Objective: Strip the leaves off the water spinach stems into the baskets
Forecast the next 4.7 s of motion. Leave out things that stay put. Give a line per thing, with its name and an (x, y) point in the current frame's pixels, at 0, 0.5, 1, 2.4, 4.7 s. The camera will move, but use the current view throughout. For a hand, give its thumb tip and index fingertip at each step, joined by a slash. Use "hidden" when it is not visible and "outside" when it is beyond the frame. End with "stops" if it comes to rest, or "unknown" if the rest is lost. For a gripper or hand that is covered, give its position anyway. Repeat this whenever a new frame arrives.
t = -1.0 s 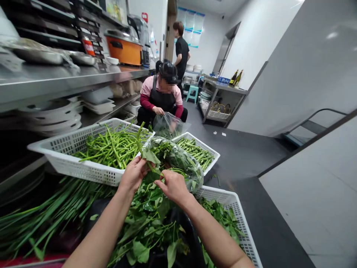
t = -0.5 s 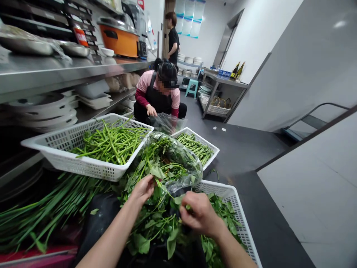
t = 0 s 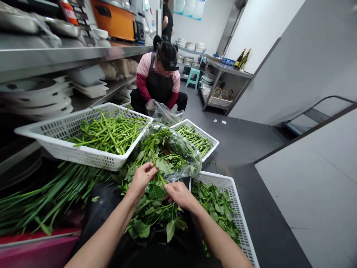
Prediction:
water spinach stem: (160, 177) (151, 193) (149, 193) hidden hidden
left hand: (161, 167)/(157, 171) (157, 196)/(151, 205) (150, 196)/(145, 210) unknown
right hand: (160, 188)/(165, 200) (152, 183)/(155, 187) (149, 181)/(149, 184) (148, 190)/(152, 191) (164, 158)/(164, 165)

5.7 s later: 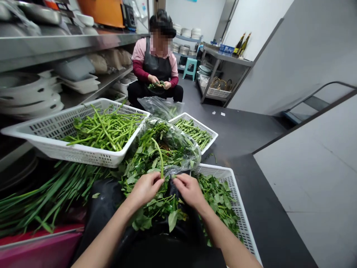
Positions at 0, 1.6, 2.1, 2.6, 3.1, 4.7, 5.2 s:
water spinach stem: (161, 160) (78, 123) hidden hidden hidden hidden hidden
water spinach stem: hidden hidden hidden (153, 136) (152, 143) (153, 188) (92, 153)
left hand: (163, 179)/(161, 186) (104, 148)/(97, 152) (171, 148)/(169, 148) unknown
right hand: (176, 180)/(177, 188) (134, 219)/(135, 213) (164, 195)/(165, 196) (167, 160)/(166, 164) (155, 169)/(158, 172) (172, 151)/(171, 151) (150, 188)/(147, 184)

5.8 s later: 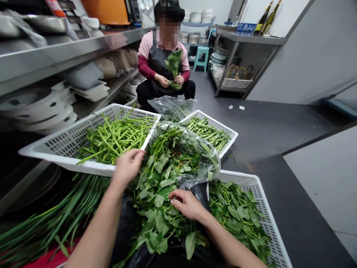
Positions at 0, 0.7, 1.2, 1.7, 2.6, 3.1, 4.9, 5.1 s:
water spinach stem: hidden hidden (151, 160) (142, 176) (138, 179) (160, 185) hidden hidden
left hand: (140, 154)/(140, 152) (173, 177)/(173, 176) (160, 158)/(149, 159) (148, 162)/(136, 166) (157, 185)/(150, 180) (172, 204)/(168, 185) unknown
right hand: (172, 201)/(167, 201) (190, 218)/(184, 216) (201, 205)/(194, 200) (161, 206)/(163, 211) (213, 201)/(222, 206) (164, 212)/(157, 222) (174, 233)/(169, 222) (185, 221)/(179, 216)

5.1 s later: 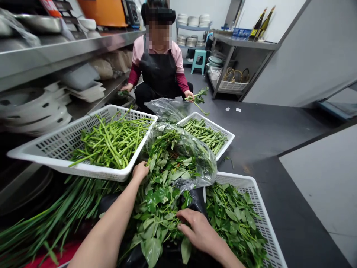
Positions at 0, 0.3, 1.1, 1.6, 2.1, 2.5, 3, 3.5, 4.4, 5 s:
water spinach stem: hidden (151, 164) (145, 173) (145, 168) (149, 163) (146, 170) (165, 171) (169, 184) (137, 204) (133, 200)
left hand: (153, 163)/(151, 163) (152, 169)/(147, 175) (141, 162)/(136, 168) (147, 171)/(140, 173) (158, 182)/(152, 180) (156, 182)/(150, 181) (173, 194)/(171, 178) (158, 208)/(162, 202) unknown
right hand: (180, 226)/(174, 221) (177, 213)/(174, 213) (161, 226)/(162, 224) (176, 199)/(177, 205) (166, 206)/(168, 208) (189, 188)/(190, 196) (193, 226)/(183, 233) unknown

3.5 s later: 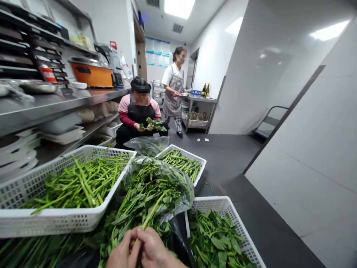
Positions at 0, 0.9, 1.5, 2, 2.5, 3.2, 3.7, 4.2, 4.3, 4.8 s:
water spinach stem: (150, 216) (110, 257) (110, 238) (52, 172) (58, 182) stops
water spinach stem: hidden hidden hidden hidden hidden (116, 188) (114, 184) (126, 184) (120, 187) (142, 200)

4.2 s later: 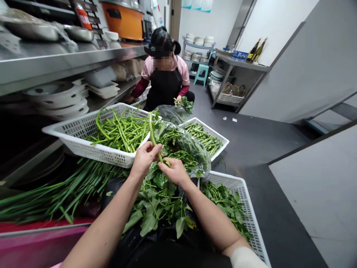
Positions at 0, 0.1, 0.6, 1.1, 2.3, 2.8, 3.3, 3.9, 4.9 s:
water spinach stem: (154, 141) (149, 142) (166, 159) (166, 173) hidden hidden hidden hidden hidden
water spinach stem: hidden hidden hidden hidden hidden hidden (158, 161) (162, 165) (167, 176)
left hand: (165, 145)/(158, 149) (165, 145)/(159, 149) (172, 169)/(170, 160) (159, 192)/(156, 191) unknown
right hand: (158, 163)/(163, 170) (168, 157)/(170, 164) (196, 185)/(191, 190) (154, 181)/(155, 186) (152, 205)/(152, 206) (153, 210)/(155, 209) (177, 167)/(174, 169) (168, 176)/(166, 178) (160, 186)/(158, 189)

